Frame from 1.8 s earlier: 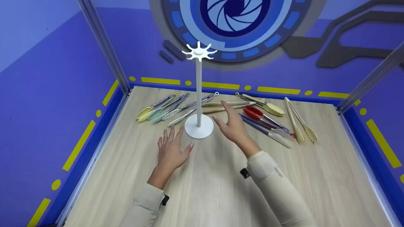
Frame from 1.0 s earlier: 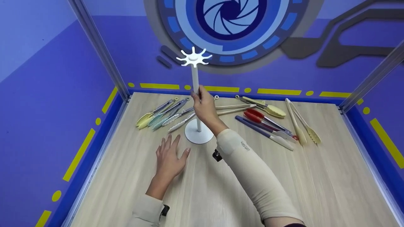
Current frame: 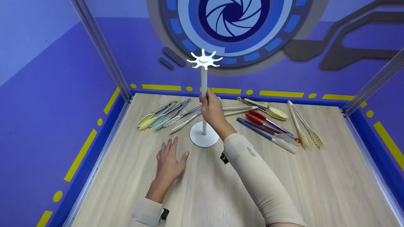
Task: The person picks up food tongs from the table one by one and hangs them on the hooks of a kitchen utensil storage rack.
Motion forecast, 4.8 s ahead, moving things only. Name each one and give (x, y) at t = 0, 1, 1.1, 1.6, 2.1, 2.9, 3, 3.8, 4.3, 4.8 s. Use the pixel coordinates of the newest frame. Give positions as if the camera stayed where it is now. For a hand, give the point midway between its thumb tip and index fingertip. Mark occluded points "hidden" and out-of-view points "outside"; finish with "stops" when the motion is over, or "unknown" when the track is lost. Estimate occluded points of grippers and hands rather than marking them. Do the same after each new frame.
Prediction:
white utensil rack with star-shaped hooks: (204, 101) (226, 105) (227, 105) (233, 107) stops
right hand: (203, 98) (224, 103) (225, 103) (232, 104) (231, 104) (265, 75) (264, 69) (243, 69) stops

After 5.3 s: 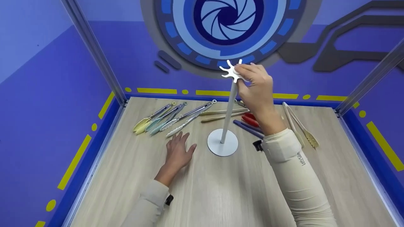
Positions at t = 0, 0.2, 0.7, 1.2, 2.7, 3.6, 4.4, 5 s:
steel tongs with white tips: (189, 117) (189, 117) (189, 117) (189, 117) (191, 117) (191, 109) (190, 102) (193, 100)
left hand: (194, 141) (194, 137) (189, 128) (187, 122) (187, 128) (184, 124) (187, 125) (190, 128)

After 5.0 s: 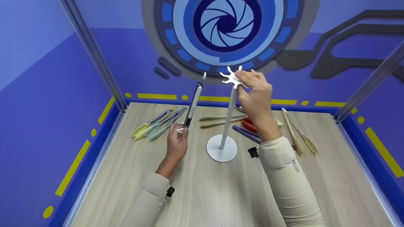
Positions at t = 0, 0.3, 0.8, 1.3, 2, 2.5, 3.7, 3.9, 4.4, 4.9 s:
steel tongs with white tips: (193, 106) (195, 106) (197, 105) (201, 104) (204, 105) (206, 106) (215, 109) (214, 109) (215, 109) (218, 112)
left hand: (190, 133) (192, 133) (194, 132) (196, 131) (199, 130) (199, 131) (213, 135) (212, 133) (212, 130) (214, 136)

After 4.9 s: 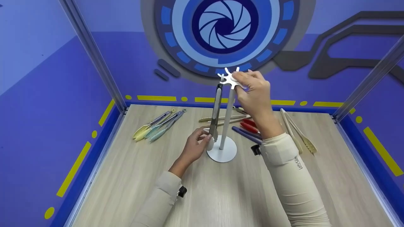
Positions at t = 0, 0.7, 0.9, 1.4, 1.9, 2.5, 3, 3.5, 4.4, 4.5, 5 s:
steel tongs with white tips: (216, 112) (217, 110) (222, 103) stops
left hand: (213, 137) (211, 139) (208, 139) (200, 142) (193, 143) (192, 144) (192, 145) (190, 145) (189, 146) (189, 145) (179, 138)

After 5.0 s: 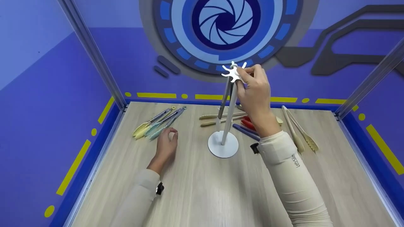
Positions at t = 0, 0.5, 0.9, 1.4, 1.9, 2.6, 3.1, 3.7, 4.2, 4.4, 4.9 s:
steel tongs with teal tips: (165, 122) (165, 122) (167, 121) (167, 123) (167, 123) (171, 124) (175, 120) (181, 119) (184, 120) (185, 117) (195, 107)
left hand: (180, 135) (176, 129) (171, 127) (169, 129) (169, 132) (171, 132) (175, 133) (182, 133) (184, 134) (186, 132) (195, 124)

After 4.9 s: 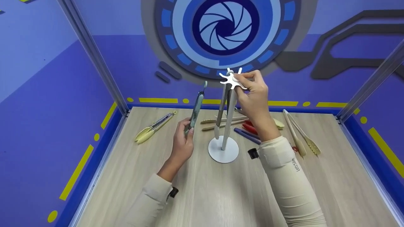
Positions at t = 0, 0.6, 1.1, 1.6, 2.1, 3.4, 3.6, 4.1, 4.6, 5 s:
steel tongs with teal tips: (196, 112) (201, 103) (204, 104) (205, 104) (207, 106) (216, 107) (219, 108) (219, 109) (219, 107) (222, 102)
left hand: (196, 128) (201, 119) (204, 120) (205, 120) (207, 120) (216, 120) (219, 122) (220, 127) (215, 127) (205, 131)

